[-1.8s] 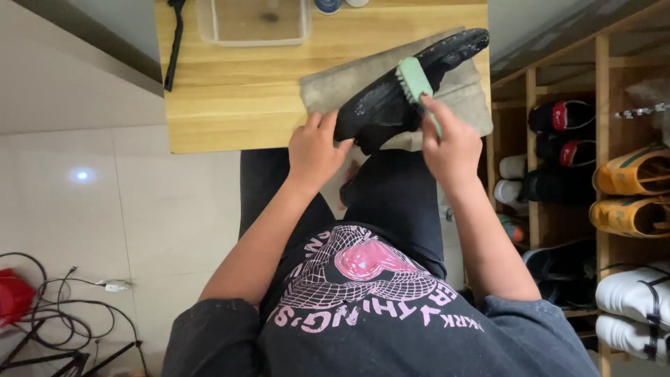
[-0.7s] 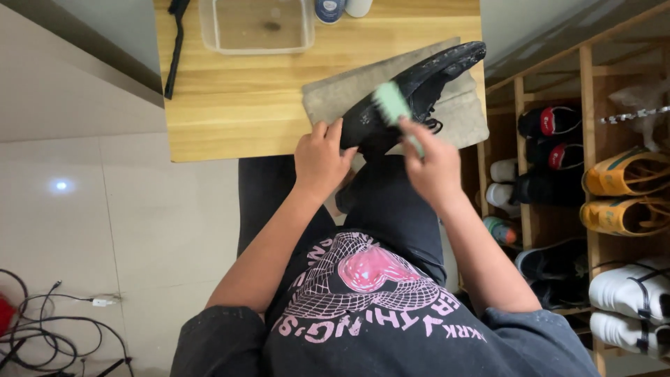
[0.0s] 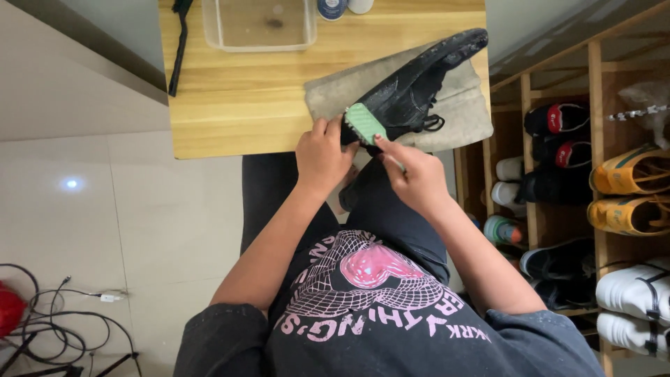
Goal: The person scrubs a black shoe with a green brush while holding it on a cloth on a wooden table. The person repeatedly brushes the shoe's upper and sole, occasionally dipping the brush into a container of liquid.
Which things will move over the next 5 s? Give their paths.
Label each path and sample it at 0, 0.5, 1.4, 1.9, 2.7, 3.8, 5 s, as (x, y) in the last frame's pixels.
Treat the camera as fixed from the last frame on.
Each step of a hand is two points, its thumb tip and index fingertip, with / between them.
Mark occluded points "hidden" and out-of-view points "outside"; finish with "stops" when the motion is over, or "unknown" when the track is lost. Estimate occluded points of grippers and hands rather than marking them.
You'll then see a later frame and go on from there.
green scrub brush: (370, 129) (394, 113) (383, 139) (392, 125) (435, 82) (405, 100) (451, 71)
right hand: (384, 158)/(375, 142) (405, 144)/(396, 127) (400, 167)/(391, 154) (405, 156)/(396, 144) (444, 116)/(434, 97) (416, 131)/(407, 116) (454, 106)/(451, 87)

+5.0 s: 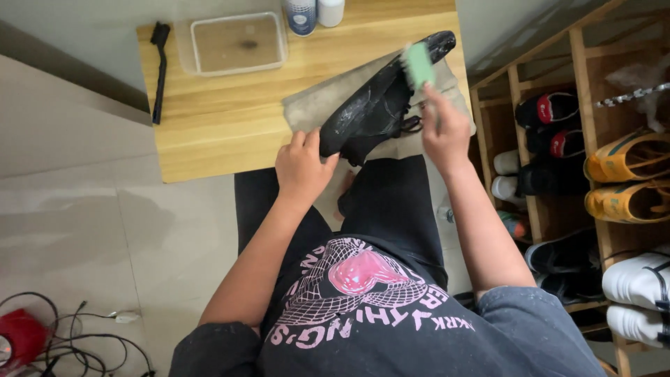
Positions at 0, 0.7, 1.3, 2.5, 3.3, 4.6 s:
green scrub brush: (422, 72) (451, 59) (439, 61) (447, 60) (458, 51) (451, 69)
right hand: (428, 106)/(423, 88) (444, 97)/(446, 74) (433, 100)/(437, 77) (440, 99)/(444, 78) (454, 81)/(458, 60) (450, 94)/(455, 73)

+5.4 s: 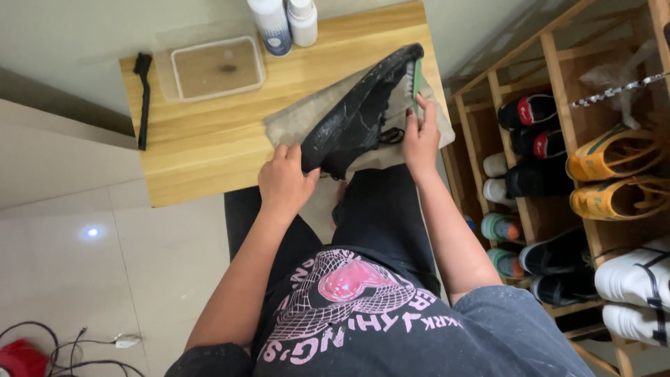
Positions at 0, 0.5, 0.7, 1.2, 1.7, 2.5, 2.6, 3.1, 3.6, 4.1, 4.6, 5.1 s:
green scrub brush: (416, 83) (434, 88) (421, 69) (421, 63) (394, 77) (412, 69) (423, 64) (355, 123) (386, 87) (384, 93) (403, 79) (403, 76)
right hand: (411, 112)/(417, 93) (429, 118)/(439, 100) (422, 105)/(426, 83) (422, 98)/(420, 77) (401, 110)/(391, 92) (416, 105)/(413, 82) (419, 99)/(418, 78) (375, 152)/(360, 138) (401, 117)/(388, 104) (397, 126)/(388, 108) (413, 113)/(402, 96) (413, 110)/(407, 96)

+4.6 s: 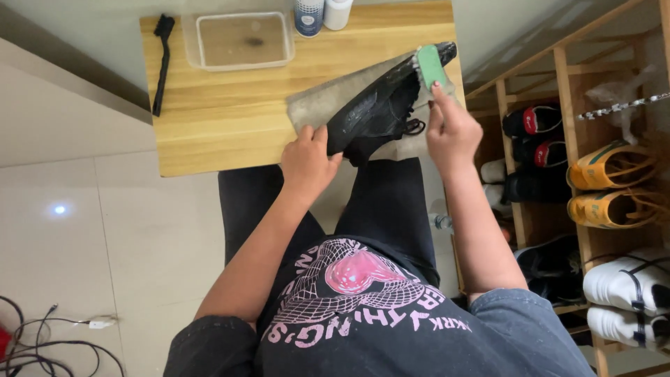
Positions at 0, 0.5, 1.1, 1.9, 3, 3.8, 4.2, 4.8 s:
green scrub brush: (431, 72) (430, 70) (400, 90) (370, 123) (387, 104) (390, 108) (398, 100) (396, 120)
right hand: (436, 107)/(429, 89) (436, 104)/(432, 90) (406, 122)/(403, 106) (382, 151)/(376, 134) (404, 134)/(393, 117) (406, 136)/(395, 118) (409, 133)/(399, 113) (407, 151)/(398, 135)

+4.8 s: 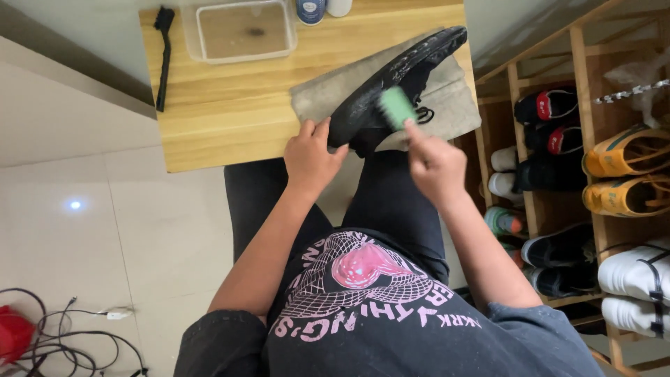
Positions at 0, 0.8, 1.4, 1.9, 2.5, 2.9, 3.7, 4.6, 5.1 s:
green scrub brush: (400, 111) (412, 110) (412, 112) (395, 126) (415, 110) (387, 125) (408, 103) (419, 93) (409, 100)
right hand: (411, 143)/(402, 127) (420, 140)/(414, 131) (421, 144)/(416, 126) (406, 156)/(402, 144) (417, 139)/(419, 124) (400, 150)/(400, 135) (412, 134)/(411, 117) (429, 117)/(431, 103) (423, 119)/(420, 127)

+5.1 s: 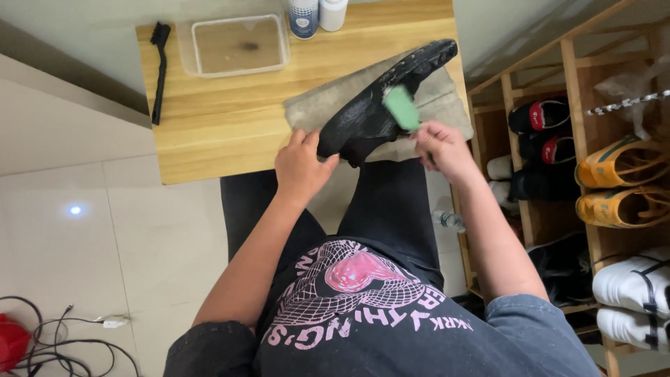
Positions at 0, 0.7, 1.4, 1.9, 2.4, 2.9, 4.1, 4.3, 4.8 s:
green scrub brush: (404, 111) (421, 95) (405, 107) (400, 107) (399, 108) (427, 77) (449, 67) (419, 87) (434, 73)
right hand: (418, 129)/(415, 137) (432, 116)/(426, 119) (418, 127)/(412, 129) (414, 125)/(408, 127) (418, 119)/(415, 123) (437, 97)/(434, 102) (456, 85)/(447, 101) (440, 91)/(433, 104) (445, 83)/(440, 107)

